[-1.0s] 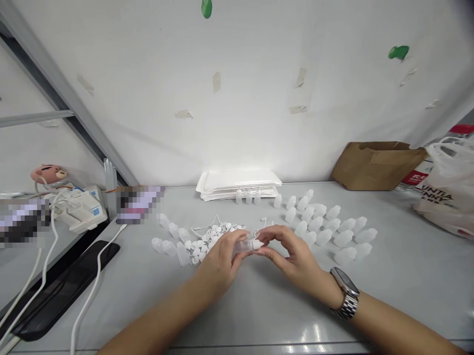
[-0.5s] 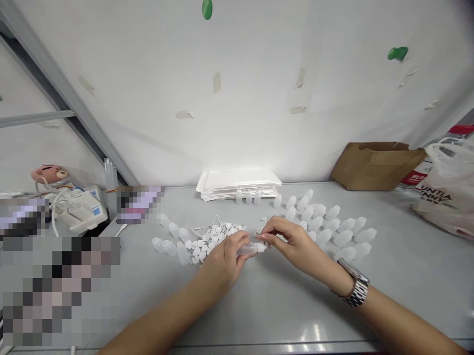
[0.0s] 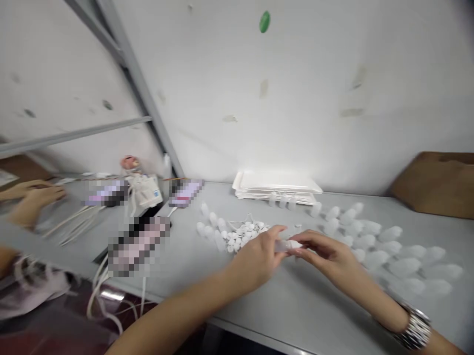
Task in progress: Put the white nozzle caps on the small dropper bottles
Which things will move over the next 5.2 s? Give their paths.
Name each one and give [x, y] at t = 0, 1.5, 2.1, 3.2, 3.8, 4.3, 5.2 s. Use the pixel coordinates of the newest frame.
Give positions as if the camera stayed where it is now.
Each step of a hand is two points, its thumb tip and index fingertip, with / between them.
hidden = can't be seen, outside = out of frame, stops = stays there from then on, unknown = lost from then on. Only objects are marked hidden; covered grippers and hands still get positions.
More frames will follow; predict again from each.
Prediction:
small translucent dropper bottle: [282, 247] [290, 240] [282, 241] [289, 243] [290, 245] [286, 241] [280, 235]
white nozzle cap: [295, 245] [302, 238] [301, 237] [300, 242] [300, 244] [298, 240] [294, 234]
left hand: [284, 253]/[283, 229] [296, 251]/[298, 236] [287, 246]/[288, 225] [289, 248]/[300, 237] [292, 250]/[300, 237] [290, 247]/[293, 233] [282, 239]/[285, 218]
right hand: [293, 249]/[288, 244] [303, 242]/[295, 237] [307, 243]/[306, 231] [303, 243]/[302, 251] [303, 244]/[305, 254] [300, 243]/[299, 245] [314, 225]/[308, 229]

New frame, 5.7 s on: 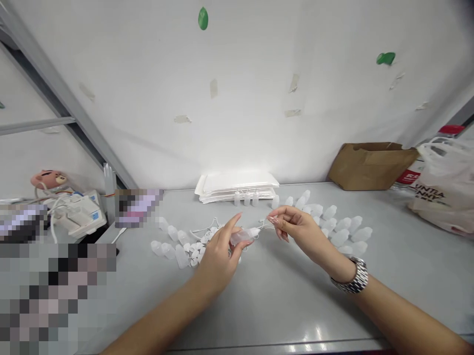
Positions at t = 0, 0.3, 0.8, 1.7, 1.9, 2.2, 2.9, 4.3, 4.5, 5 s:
small translucent dropper bottle: [241, 237] [245, 242] [245, 242] [245, 243] [246, 243] [246, 242] [248, 242] [251, 244] stops
white nozzle cap: [254, 232] [260, 238] [259, 236] [259, 237] [259, 237] [258, 237] [260, 236] [261, 239] stops
left hand: [245, 239]/[241, 216] [253, 245]/[245, 219] [251, 244]/[245, 219] [253, 246]/[248, 222] [253, 246]/[248, 223] [251, 246]/[249, 223] [253, 243]/[248, 222] [253, 247]/[248, 225] stops
right hand: [270, 217]/[270, 219] [268, 220]/[268, 214] [267, 222]/[265, 218] [269, 221]/[269, 217] [268, 222]/[267, 218] [272, 236]/[257, 231] [273, 223]/[266, 213] [270, 228]/[266, 215] [269, 229]/[266, 219] [268, 228]/[264, 220]

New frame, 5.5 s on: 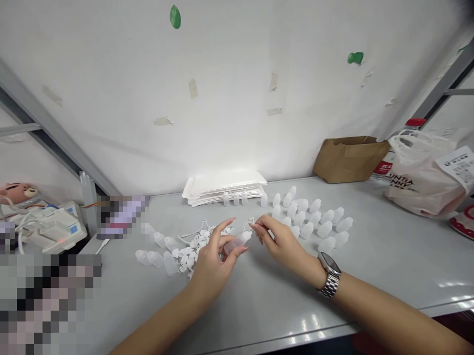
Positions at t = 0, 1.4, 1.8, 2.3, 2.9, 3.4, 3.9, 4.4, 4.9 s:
small translucent dropper bottle: [236, 244] [253, 195] stops
white nozzle cap: [247, 236] [253, 186] [254, 191] stops
small translucent dropper bottle: [264, 200] [264, 200] [264, 200] [260, 207] [251, 216] [243, 247] [243, 245] [241, 249] [241, 249]
white nozzle cap: hidden hidden hidden hidden hidden [218, 237] [222, 231] [226, 231] [228, 233]
left hand: [241, 244]/[234, 221] [232, 242]/[236, 223] [209, 220]/[211, 210] [209, 225]/[210, 227] [215, 245]/[210, 247] [222, 241]/[222, 246] [220, 227]/[223, 230] [222, 226]/[222, 228] [225, 228]/[229, 223]
right hand: [254, 225]/[259, 237] [252, 182]/[260, 187] [260, 200]/[266, 198] [259, 211]/[257, 209] [251, 220]/[251, 214] [242, 245]/[246, 244] [242, 252]/[240, 247] [240, 256]/[239, 253] [240, 257]/[240, 252]

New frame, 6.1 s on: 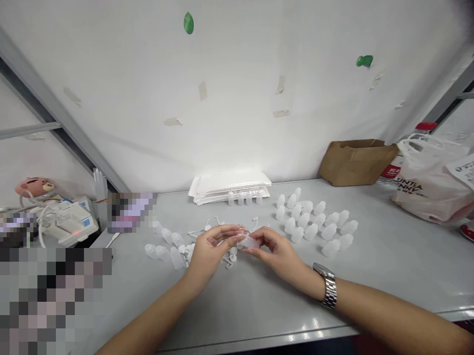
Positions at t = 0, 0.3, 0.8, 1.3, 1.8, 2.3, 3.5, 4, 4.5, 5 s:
left hand: [242, 236]/[242, 229] [244, 237]/[240, 226] [244, 239]/[242, 231] [243, 235]/[238, 227] [239, 231]/[234, 226] [236, 228]/[235, 223] [237, 227]/[236, 224] [244, 232]/[245, 229] [238, 228]/[233, 222] [240, 227]/[242, 226]
right hand: [246, 250]/[250, 243] [249, 250]/[253, 246] [245, 253]/[244, 253] [252, 253]/[242, 238] [245, 248]/[242, 237] [247, 241]/[247, 251] [247, 241]/[245, 249] [250, 242]/[253, 252] [246, 250]/[244, 241] [251, 236]/[251, 252]

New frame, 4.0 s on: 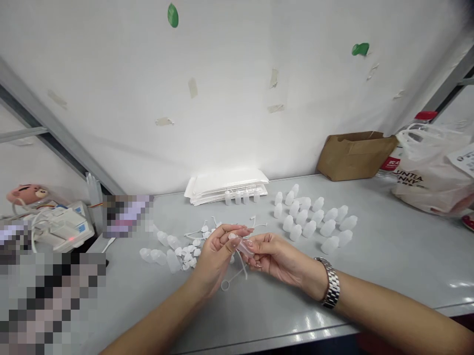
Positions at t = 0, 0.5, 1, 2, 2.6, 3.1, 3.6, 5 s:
left hand: [238, 233]/[240, 229] [233, 229]/[229, 223] [235, 229]/[237, 226] [232, 226]/[237, 218] [234, 228]/[238, 224] [232, 226]/[228, 219] [235, 228]/[241, 224] [232, 228]/[235, 232]
right hand: [245, 244]/[249, 254] [242, 251]/[240, 242] [246, 237]/[247, 253] [247, 233]/[242, 247] [241, 243]/[239, 253] [238, 248]/[237, 239] [244, 239]/[244, 252] [237, 248]/[237, 243]

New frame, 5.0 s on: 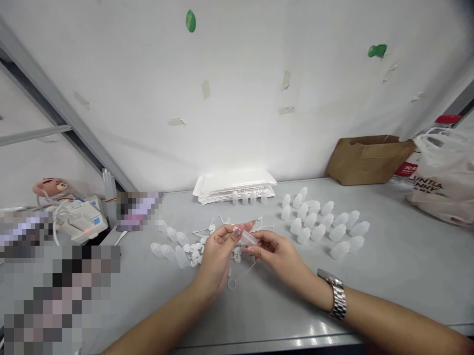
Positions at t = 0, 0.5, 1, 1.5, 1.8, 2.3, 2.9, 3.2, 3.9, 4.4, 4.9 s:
small translucent dropper bottle: [249, 240] [247, 246] [247, 233] [260, 222] [261, 222] [259, 224] [257, 225] [257, 227] [249, 240] [249, 242] [252, 238]
white nozzle cap: [239, 232] [240, 234] [244, 262] stops
white nozzle cap: hidden hidden hidden hidden hidden [237, 238] [234, 233] [229, 231] [227, 226] [236, 231] [240, 233]
left hand: [241, 227]/[244, 232] [247, 229]/[252, 232] [249, 236]/[248, 221] [240, 236]/[239, 233] [243, 246]/[245, 240] [236, 241]/[244, 237] [228, 237]/[235, 234] [229, 233]/[236, 226] [229, 224]/[236, 223] [233, 221]/[231, 221] [236, 225]/[234, 226]
right hand: [245, 248]/[244, 243] [247, 247]/[252, 260] [255, 235]/[249, 243] [267, 225]/[261, 233] [267, 224]/[264, 234] [267, 224]/[263, 234] [264, 226]/[260, 235] [264, 227]/[259, 238] [255, 245]/[250, 235] [257, 247]/[251, 236] [259, 245]/[253, 236]

